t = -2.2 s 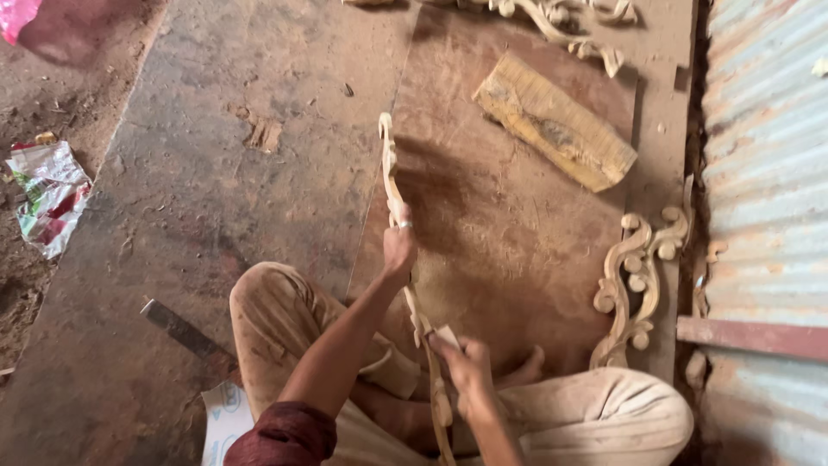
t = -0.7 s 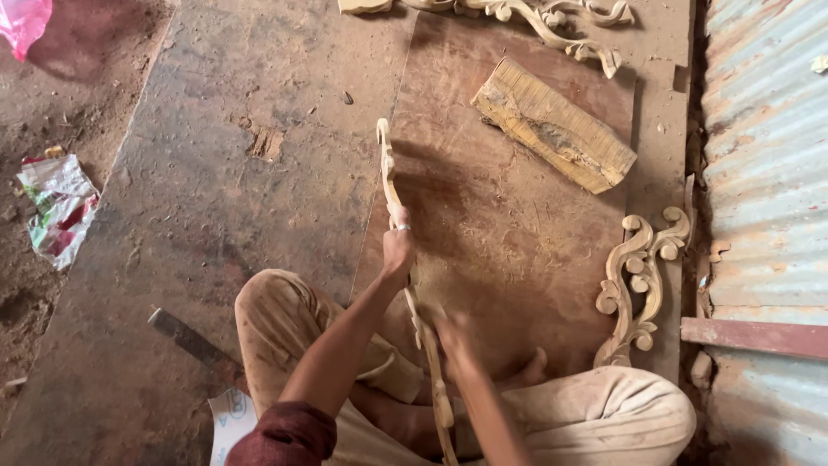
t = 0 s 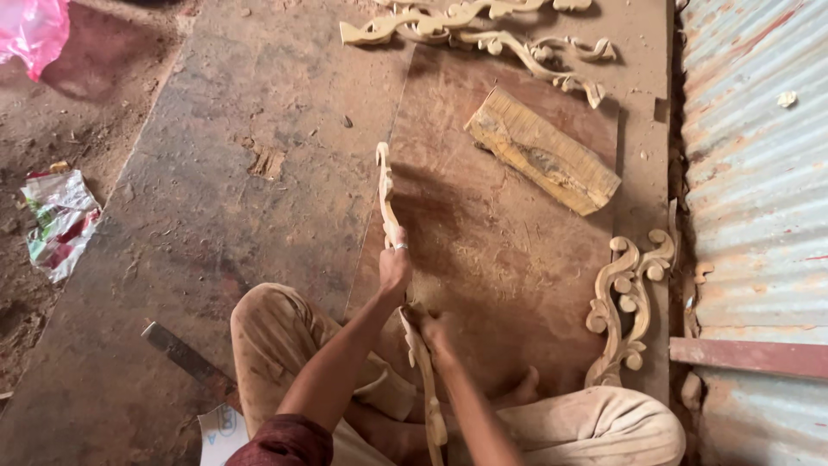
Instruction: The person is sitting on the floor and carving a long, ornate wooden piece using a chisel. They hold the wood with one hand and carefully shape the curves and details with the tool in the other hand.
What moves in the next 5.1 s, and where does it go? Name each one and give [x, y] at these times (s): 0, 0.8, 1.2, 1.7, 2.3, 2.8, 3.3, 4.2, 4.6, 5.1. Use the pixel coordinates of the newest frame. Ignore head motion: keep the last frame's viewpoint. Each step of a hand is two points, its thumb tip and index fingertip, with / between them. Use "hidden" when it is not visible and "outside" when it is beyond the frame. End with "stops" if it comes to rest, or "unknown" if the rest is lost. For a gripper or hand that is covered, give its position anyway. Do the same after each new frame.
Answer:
small folded piece of sandpaper: [414, 312] [411, 316] [420, 319] [418, 319] [435, 346] [428, 333] [413, 314] [411, 308] [416, 320] [411, 311]
right hand: [420, 327]/[417, 330] [410, 317]/[410, 330] [417, 332]/[414, 346] [409, 323]/[408, 336] [421, 332]/[418, 347] [415, 327]/[412, 343] [411, 318]/[410, 333] [413, 315]/[413, 334] [409, 323]/[406, 334] [415, 324]/[411, 338]

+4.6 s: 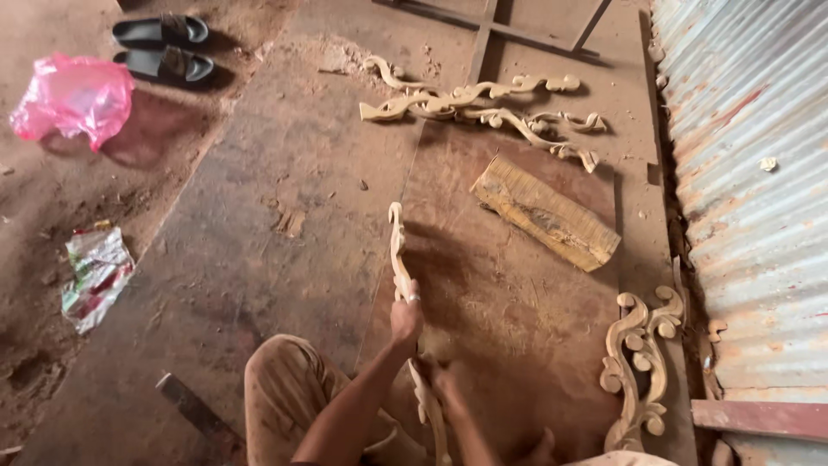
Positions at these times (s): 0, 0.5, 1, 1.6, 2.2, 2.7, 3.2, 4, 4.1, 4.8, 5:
small folded piece of sandpaper: [427, 365] [422, 355] [429, 361] [442, 389] [425, 356] [423, 350] [421, 350] [436, 374] [423, 347] [445, 392] [427, 348]

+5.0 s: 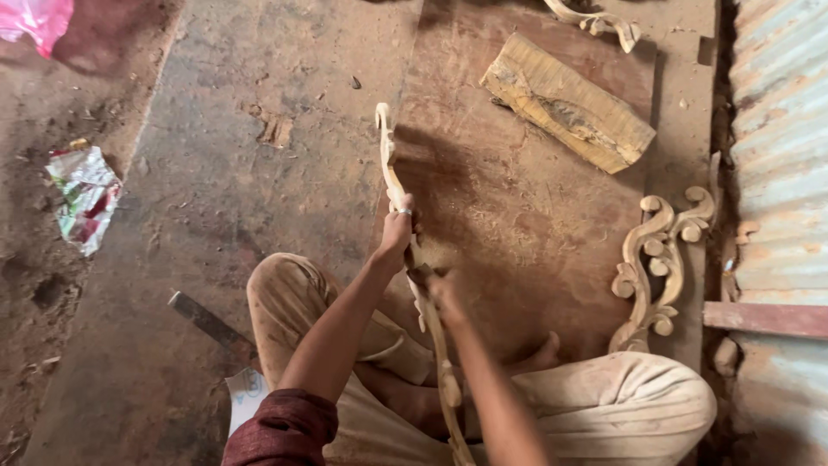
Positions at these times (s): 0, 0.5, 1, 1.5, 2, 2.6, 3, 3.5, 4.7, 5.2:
small folded piece of sandpaper: [422, 274] [423, 275] [426, 280] [440, 294] [443, 313] [441, 310] [445, 319] [440, 303] stops
right hand: [416, 282]/[420, 298] [422, 287]/[427, 299] [425, 286]/[422, 300] [429, 291]/[422, 301] [427, 297]/[427, 305] [429, 303]/[428, 315] [427, 303]/[425, 315] [427, 299]/[422, 311] [430, 300]/[423, 305] [430, 301]/[426, 304]

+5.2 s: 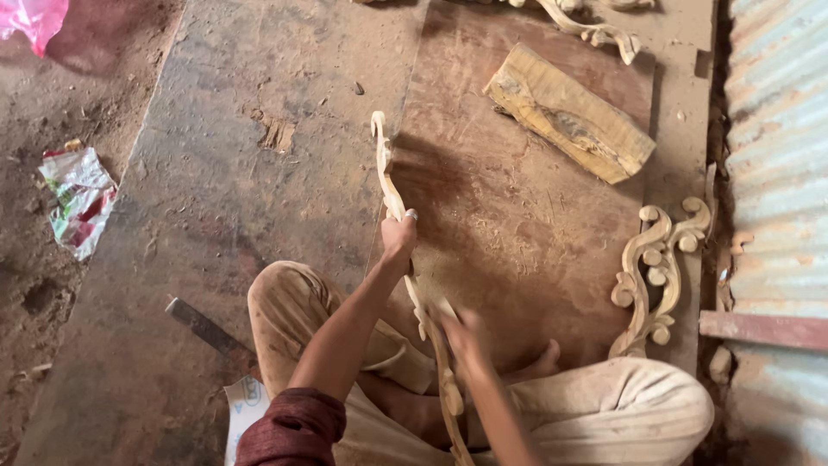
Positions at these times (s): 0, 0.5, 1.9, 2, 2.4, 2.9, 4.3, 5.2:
long carved wooden scroll strip: [410, 283] [408, 283] [407, 281] [408, 279] [407, 278] [408, 281] [442, 272] [421, 285]
small folded piece of sandpaper: [442, 309] [447, 319] [439, 306] [450, 337] [435, 299] [439, 303] [533, 414] [454, 326]
left hand: [411, 210]/[411, 224] [413, 211]/[411, 224] [411, 209]/[405, 215] [411, 210]/[407, 219] [410, 209]/[408, 220] [411, 211]/[405, 218] [461, 192]/[456, 225] [420, 212]/[419, 222]
right hand: [429, 306]/[426, 309] [435, 316]/[432, 321] [426, 303]/[423, 312] [433, 315]/[430, 323] [426, 301]/[423, 312] [427, 300]/[419, 299] [528, 400]/[520, 407] [437, 321]/[437, 327]

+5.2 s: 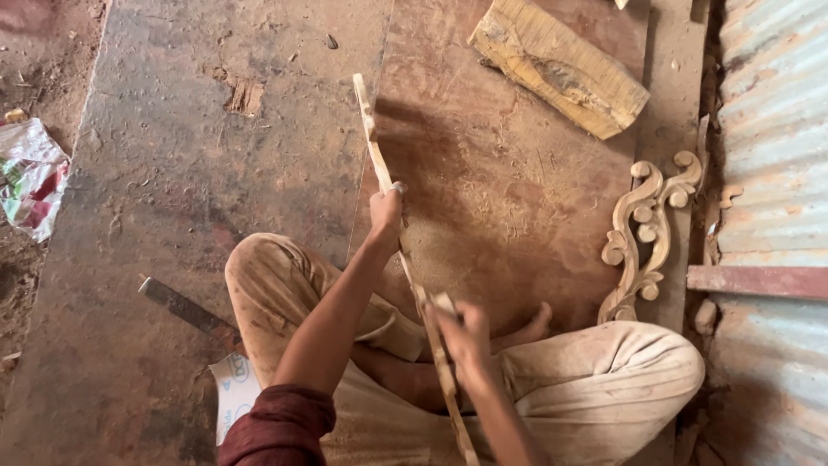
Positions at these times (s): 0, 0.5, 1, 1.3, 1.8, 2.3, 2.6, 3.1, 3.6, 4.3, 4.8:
long carved wooden scroll strip: [406, 263] [403, 257] [399, 259] [402, 264] [394, 266] [405, 239] [330, 217] [374, 279] [378, 280] [386, 269] [412, 260]
small folded piece of sandpaper: [441, 306] [425, 265] [424, 268] [422, 269] [446, 251] [513, 367] [480, 428] [508, 322] [491, 278] [507, 263] [458, 265]
left hand: [401, 187]/[400, 197] [399, 183]/[400, 198] [396, 186]/[398, 199] [399, 194]/[398, 199] [392, 189]/[394, 202] [409, 163]/[408, 183] [303, 118]/[310, 130] [209, 238]/[245, 251] [297, 281]/[309, 275] [350, 286]/[354, 280] [393, 266]/[375, 261]
right hand: [424, 302]/[424, 307] [416, 268]/[412, 272] [415, 268]/[416, 274] [411, 263]/[410, 267] [459, 245]/[452, 249] [513, 377]/[508, 342] [462, 436]/[467, 379] [498, 317]/[519, 281] [463, 277]/[496, 243] [491, 264]/[517, 241] [453, 271]/[457, 252]

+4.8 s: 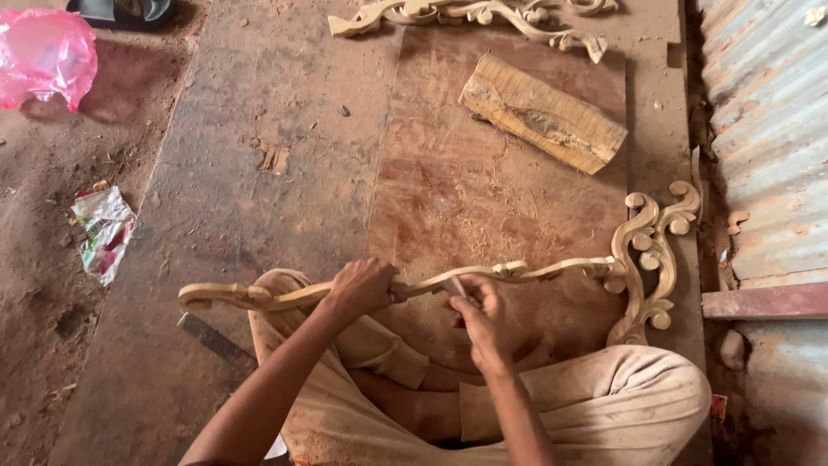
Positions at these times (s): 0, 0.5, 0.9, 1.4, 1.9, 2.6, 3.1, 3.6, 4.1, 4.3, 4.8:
small folded piece of sandpaper: [457, 289] [416, 290] [418, 278] [422, 294] [418, 273] [427, 297] [419, 293] [433, 270] [464, 267] [436, 264] [422, 270]
left hand: [399, 291]/[382, 287] [400, 292]/[384, 279] [399, 282]/[392, 273] [399, 285]/[388, 276] [402, 293]/[393, 285] [402, 291]/[395, 279] [406, 290]/[397, 277] [419, 295]/[398, 275] [420, 291]/[391, 281] [419, 288]/[395, 276] [406, 284]/[397, 272]
right hand: [452, 294]/[455, 276] [404, 307]/[411, 273] [412, 304]/[415, 269] [415, 301]/[421, 265] [423, 292]/[418, 266] [422, 304]/[430, 269] [422, 306]/[424, 268] [444, 285]/[439, 263] [459, 273]/[457, 262] [439, 273]/[442, 257] [431, 296]/[435, 266]

